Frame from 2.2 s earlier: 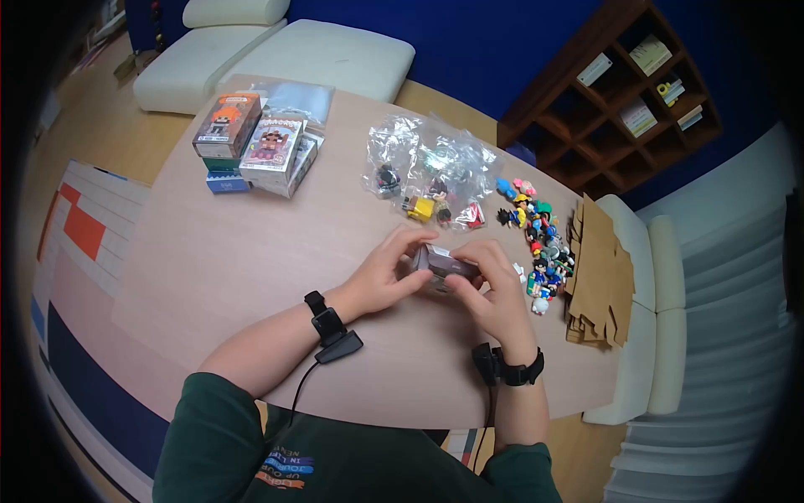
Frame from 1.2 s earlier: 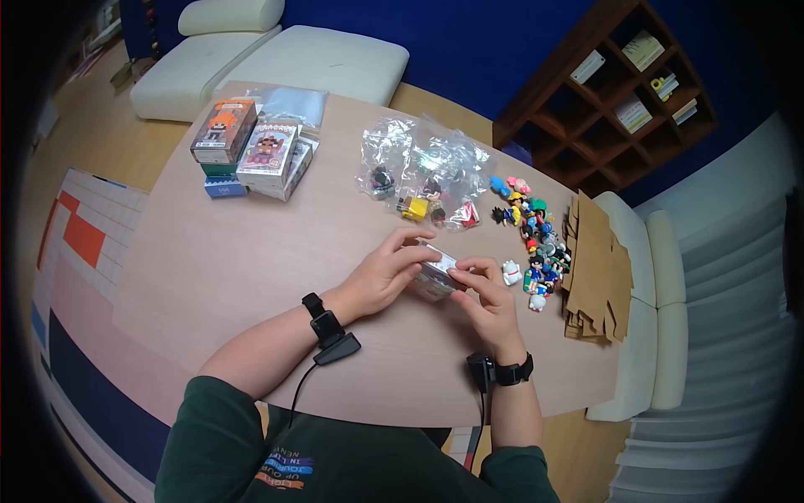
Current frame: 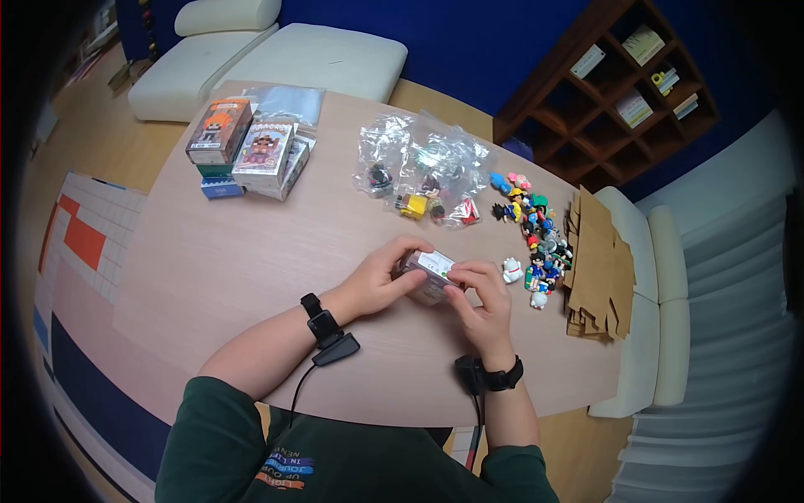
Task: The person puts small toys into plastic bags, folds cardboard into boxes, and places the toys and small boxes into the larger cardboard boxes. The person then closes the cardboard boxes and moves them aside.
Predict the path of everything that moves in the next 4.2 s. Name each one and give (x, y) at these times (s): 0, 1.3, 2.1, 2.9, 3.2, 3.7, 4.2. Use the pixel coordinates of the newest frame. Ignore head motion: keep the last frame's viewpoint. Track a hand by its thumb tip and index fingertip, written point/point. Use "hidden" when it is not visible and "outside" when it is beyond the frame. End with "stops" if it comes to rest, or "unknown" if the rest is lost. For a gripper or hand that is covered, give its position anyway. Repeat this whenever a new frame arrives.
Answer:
orange and grey toy box: (428, 277) (423, 266) (506, 248) stops
plastic bag with red and white toy: (465, 211) (465, 211) (465, 211) (469, 211) (461, 233) (412, 274) (417, 265)
left hand: (423, 274)/(427, 252) (422, 265)/(410, 226) (421, 262)/(428, 253) (415, 254)/(423, 244) (410, 246)/(418, 240) (414, 240)/(432, 239) (404, 236)/(406, 236)
right hand: (446, 287)/(451, 275) (425, 303)/(463, 250) (501, 272)/(524, 253) (436, 243)/(456, 209) (440, 258)/(449, 253) (459, 262)/(455, 260) (455, 256)/(454, 250)

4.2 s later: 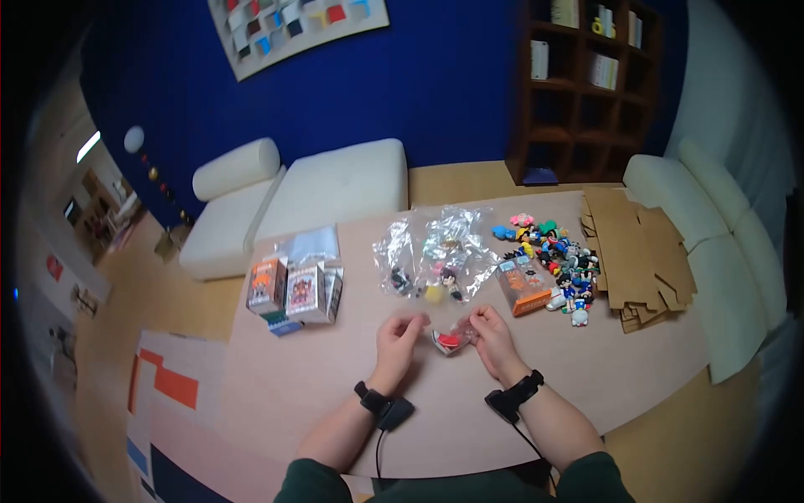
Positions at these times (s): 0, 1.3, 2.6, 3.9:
plastic bag with red and white toy: (448, 336) (450, 337) (428, 322) (430, 323)
left hand: (420, 319)/(424, 318) (445, 349)/(444, 314) (434, 334)/(428, 307) (424, 329)/(442, 313)
right hand: (472, 317)/(471, 312) (478, 335)/(476, 327) (469, 337)/(460, 314) (443, 328)/(438, 312)

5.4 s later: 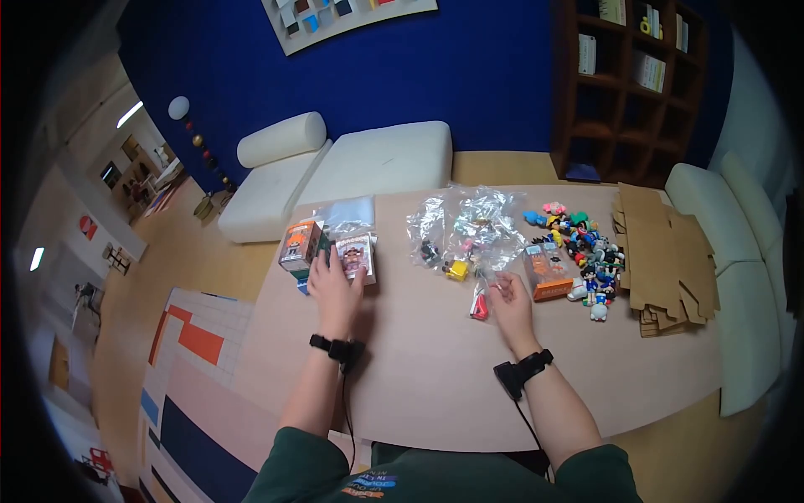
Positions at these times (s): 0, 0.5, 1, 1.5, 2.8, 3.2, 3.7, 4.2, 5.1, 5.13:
plastic bag with red and white toy: (481, 301) (483, 301) (481, 307) (499, 293) (457, 305) (453, 313) (477, 299) (413, 293) hidden hidden
white and brown toy box with pink figure picture: (354, 258) (416, 262) (413, 273) (411, 273) (411, 273) (411, 273) (411, 273) (426, 290) stops
left hand: (359, 270)/(331, 244) (410, 290)/(383, 251) (417, 299)/(395, 265) (427, 319)/(414, 283) (442, 312)/(449, 306) (447, 314)/(446, 311) (410, 304)/(405, 291) (435, 313)/(417, 272) (429, 310)/(421, 284) (428, 309)/(420, 283)
right hand: (491, 289)/(495, 275) (491, 290)/(500, 271) (480, 305)/(488, 286) (486, 299)/(492, 289) (472, 309)/(465, 294) (459, 322)/(460, 314) (481, 306)/(488, 288) (425, 303)/(424, 288) (410, 321)/(418, 301) (412, 321)/(419, 301)

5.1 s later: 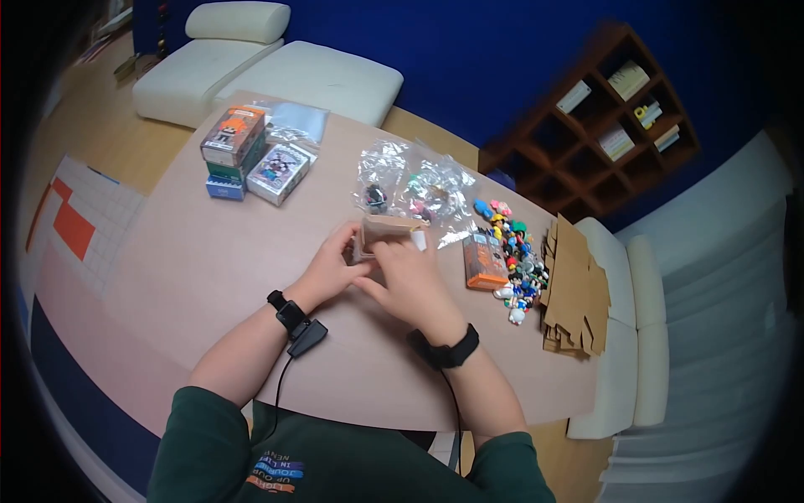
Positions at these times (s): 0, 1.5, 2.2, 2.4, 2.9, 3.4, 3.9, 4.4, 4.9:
white and brown toy box with pink figure picture: (388, 239) (347, 206) (348, 206) (349, 205) (385, 242) (397, 255) (399, 258) stops
plastic bag with dark-haired figurine: hidden (423, 279) (409, 287) (414, 283) (426, 275) (389, 257) hidden hidden hidden
left hand: (377, 265)/(375, 233) (351, 227)/(336, 197) (349, 226)/(336, 199) (352, 227)/(338, 198) (377, 264)/(373, 228) (388, 287)/(389, 255) (389, 284)/(381, 238) (383, 282)/(383, 259) (385, 279)/(379, 248)
right hand: (363, 277)/(376, 255) (423, 308)/(425, 290) (408, 301)/(410, 281) (410, 299)/(417, 281) (436, 288)/(445, 269) (395, 278)/(399, 260) (436, 270)/(442, 252) (414, 275)/(422, 249) (409, 267)/(414, 257)

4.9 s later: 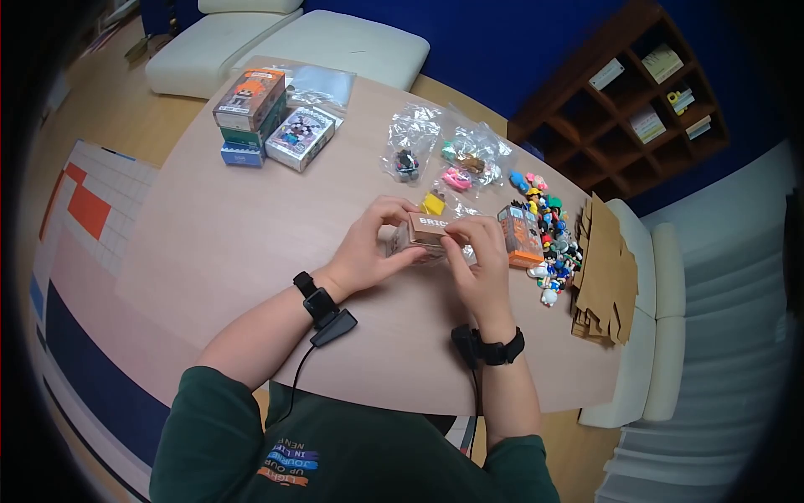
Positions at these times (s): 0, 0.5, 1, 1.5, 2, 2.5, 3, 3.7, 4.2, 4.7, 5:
white and brown toy box with pink figure picture: (427, 234) (429, 238) (438, 241) (521, 229) (516, 212) (519, 214) stops
white toy box with blue and purple picture: (300, 137) (300, 137) (300, 137) (300, 137) (300, 137) (300, 137) (311, 135) (347, 208) (410, 242) (436, 245) (437, 243)
left hand: (419, 254)/(413, 219) (419, 260)/(423, 237) (414, 236)/(408, 211) (418, 238)/(424, 227) (417, 243)/(423, 234) (418, 242)/(423, 235) (330, 154)/(327, 124) (359, 206)/(345, 178) (414, 253)/(425, 196) (432, 260)/(466, 228) (435, 264)/(465, 228)
right hand: (446, 242)/(451, 230) (442, 252)/(448, 239) (432, 274)/(451, 233) (509, 255)/(538, 226) (502, 234)/(534, 211) (510, 225)/(544, 206) (452, 257)/(456, 236) (456, 258)/(462, 240) (458, 271)/(474, 235) (475, 258)/(479, 243) (474, 255)/(474, 243)

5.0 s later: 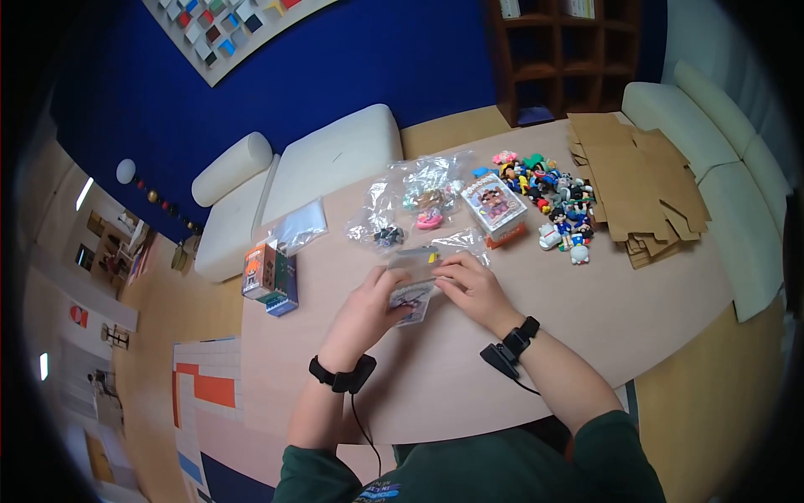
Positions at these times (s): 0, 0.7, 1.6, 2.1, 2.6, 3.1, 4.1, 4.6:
white toy box with blue and purple picture: (410, 293) (367, 282) (362, 287) stops
plastic bag with yellow toy: (437, 255) (437, 255) (459, 274) (450, 266) (441, 274) (462, 281) (452, 282) (467, 258)
left hand: (408, 312)/(404, 274) (375, 299)/(341, 284) (373, 345)/(343, 320) (434, 288)/(439, 272) (430, 287)/(429, 266) (433, 289)/(436, 271) (411, 283)/(426, 268) (436, 300)/(419, 267)
right hand: (442, 283)/(437, 273) (438, 290)/(429, 266) (442, 294)/(448, 268) (447, 279)/(448, 263) (443, 280)/(443, 276) (446, 278)/(447, 253) (436, 284)/(429, 268) (446, 268)/(437, 260)

